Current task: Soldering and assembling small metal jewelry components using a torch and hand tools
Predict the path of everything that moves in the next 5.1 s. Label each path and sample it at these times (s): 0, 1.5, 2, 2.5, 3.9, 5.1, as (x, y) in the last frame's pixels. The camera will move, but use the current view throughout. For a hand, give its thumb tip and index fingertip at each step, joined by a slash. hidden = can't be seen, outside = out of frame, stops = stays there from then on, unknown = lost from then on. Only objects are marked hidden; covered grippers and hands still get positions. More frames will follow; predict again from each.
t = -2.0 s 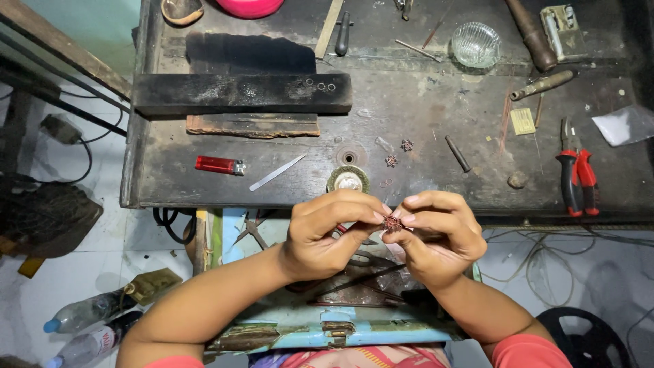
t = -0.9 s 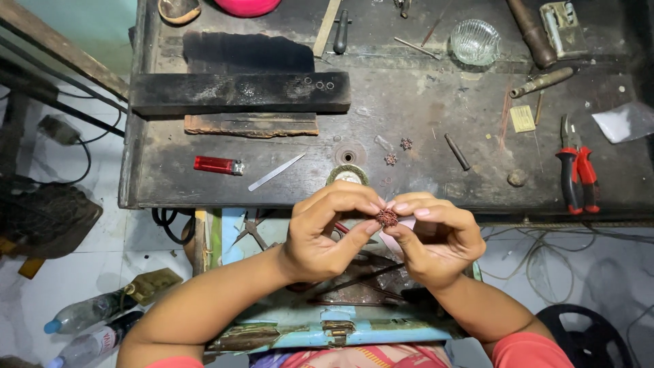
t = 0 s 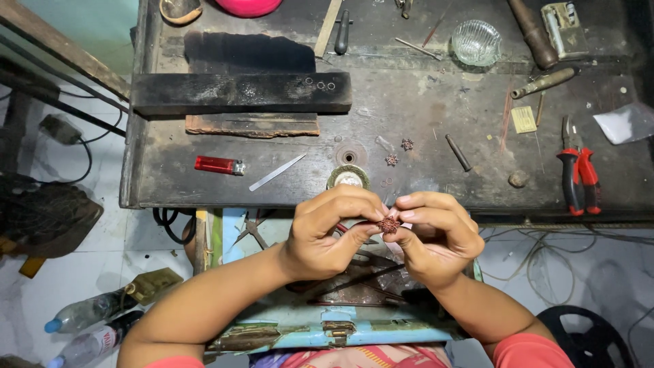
left hand: (381, 220)/(380, 216) (375, 218)/(378, 206) (370, 214)/(375, 205) (371, 216)/(373, 212) (383, 229)/(381, 222) (382, 231)/(379, 235)
right hand: (385, 235)/(403, 220) (387, 224)/(428, 213) (379, 230)/(424, 215) (381, 229)/(425, 217) (384, 236)/(400, 228) (383, 238)/(395, 234)

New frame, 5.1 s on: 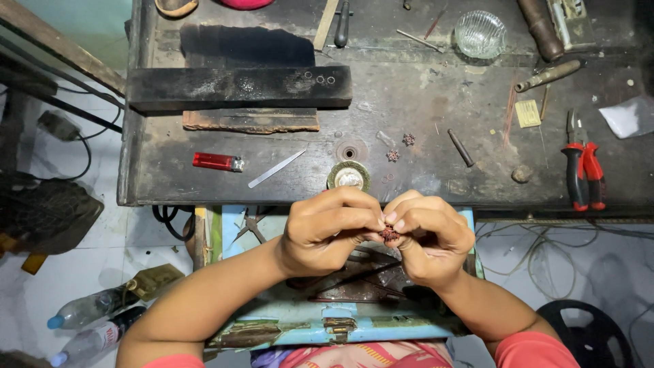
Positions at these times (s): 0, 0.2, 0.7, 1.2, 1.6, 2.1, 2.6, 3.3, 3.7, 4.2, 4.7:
small copper filigree ornament: (388, 233) (389, 233) (389, 220) (388, 220) (388, 220) (388, 220) (384, 219) (387, 222) (387, 220) (387, 213) (411, 181)
small pliers with thin red handles: (338, 224) (338, 224) (338, 224) (338, 224) (338, 224) (338, 224) (338, 224) (338, 224) (338, 224) (338, 224) (359, 255)
left hand: (382, 227)/(379, 231) (382, 226)/(379, 233) (381, 219)/(374, 207) (380, 216)/(378, 209) (377, 217)/(378, 212) (379, 220)/(381, 213) (379, 224)/(377, 217) (376, 224)/(376, 222) (376, 223)/(379, 223) (377, 213)/(377, 210) (362, 249)/(364, 255)
right hand: (383, 235)/(395, 231) (384, 236)/(396, 230) (389, 230)/(424, 206) (386, 231)/(434, 205) (385, 232)/(437, 208) (385, 234)/(431, 216) (387, 233)/(401, 224) (387, 222)/(395, 228) (388, 222)/(396, 227) (384, 222)/(396, 214) (404, 189)/(426, 178)

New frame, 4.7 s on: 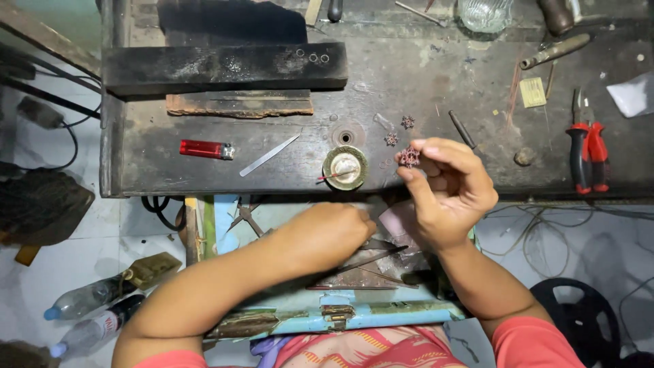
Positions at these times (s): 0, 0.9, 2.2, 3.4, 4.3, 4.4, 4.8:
small copper filigree ornament: (409, 157) (411, 164) (399, 171) (391, 197) (390, 203) (390, 199) (391, 195)
small pliers with thin red handles: (355, 241) (385, 287) (382, 228) (344, 196) (349, 209) (342, 199) (341, 186)
left hand: (355, 229)/(358, 234) (396, 278)/(404, 275) (383, 229)/(408, 210) (381, 193)/(385, 189) (386, 202)/(384, 202) (383, 196)/(383, 193) (382, 192)/(383, 185)
right hand: (401, 166)/(425, 154) (404, 177)/(432, 166) (402, 181)/(417, 169) (389, 210)/(405, 193) (389, 209)/(399, 202) (387, 208)/(403, 191) (390, 207)/(429, 186)

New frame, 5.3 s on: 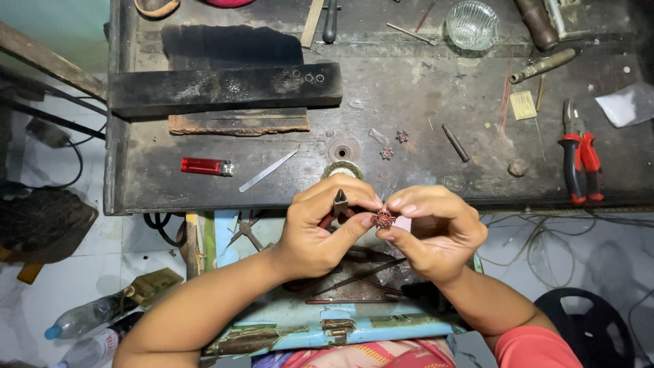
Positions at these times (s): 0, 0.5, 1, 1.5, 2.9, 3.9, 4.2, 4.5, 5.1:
small copper filigree ornament: (383, 219) (384, 219) (383, 216) (384, 214) (388, 195) (385, 192) (376, 194) stops
small pliers with thin red handles: (338, 209) (341, 209) (340, 207) (330, 212) (344, 275) stops
left hand: (377, 211)/(379, 205) (377, 211)/(380, 207) (374, 210)/(379, 203) (373, 218)/(370, 207) (324, 200)/(322, 186) (319, 191)/(320, 189) (324, 190)/(324, 188) (318, 191)/(320, 189) (316, 190)/(317, 190)
right hand: (381, 231)/(408, 216) (381, 228)/(398, 219) (380, 227)/(397, 218) (382, 225)/(397, 214) (393, 206)/(396, 187) (388, 200)/(392, 187) (379, 201)/(383, 189) (377, 200)/(381, 187) (372, 201)/(375, 189)

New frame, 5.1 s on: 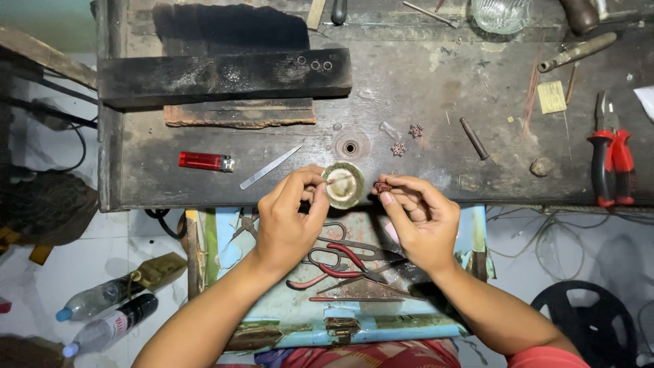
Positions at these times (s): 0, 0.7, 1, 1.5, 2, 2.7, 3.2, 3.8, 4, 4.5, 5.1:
small copper filigree ornament: (382, 187) (380, 190) (377, 187) (377, 189) (377, 187) (380, 207) (380, 210) (380, 208) (381, 209) (381, 212) (379, 216)
thin red-handled applicator brush: (331, 182) (326, 181) (328, 190) (328, 191) (331, 190) (343, 217) (345, 219) stops
left hand: (321, 183)/(323, 183) (316, 183)/(318, 182) (320, 193)/(320, 193) (320, 193)/(320, 195) (324, 193)/(325, 193) (325, 220)/(327, 221) (325, 222)/(327, 223) stops
right hand: (381, 194)/(386, 182) (380, 195)/(384, 183) (381, 195)/(384, 183) (380, 196)/(384, 185) (381, 197)/(384, 185) (385, 215)/(390, 201) (384, 220)/(391, 206) (379, 219)/(385, 209) (378, 221)/(390, 206) (386, 223)/(393, 208) (386, 226)/(391, 211)

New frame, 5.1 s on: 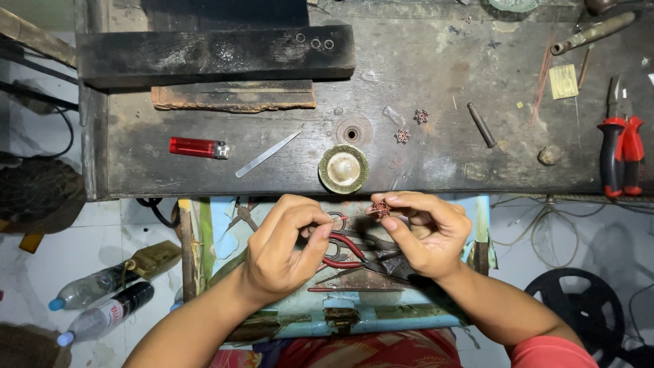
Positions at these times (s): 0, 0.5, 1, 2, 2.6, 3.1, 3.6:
small copper filigree ornament: (380, 210) (379, 209) (379, 209) (384, 207) (385, 202) (343, 96) (295, 31)
thin red-handled applicator brush: (347, 218) (347, 218) (347, 218) (333, 178) (331, 176) (324, 178) (324, 178)
left hand: (327, 219)/(329, 216) (327, 218)/(329, 216) (326, 218)/(330, 216) (319, 181)/(321, 180) (324, 180)/(318, 167) (318, 171)/(310, 155) (314, 170)/(304, 154)
right hand: (387, 219)/(392, 205) (386, 220)/(391, 205) (387, 219)/(390, 204) (391, 215)/(392, 197) (392, 211)/(396, 192) (341, 107)/(344, 84) (303, 42)/(296, 17)

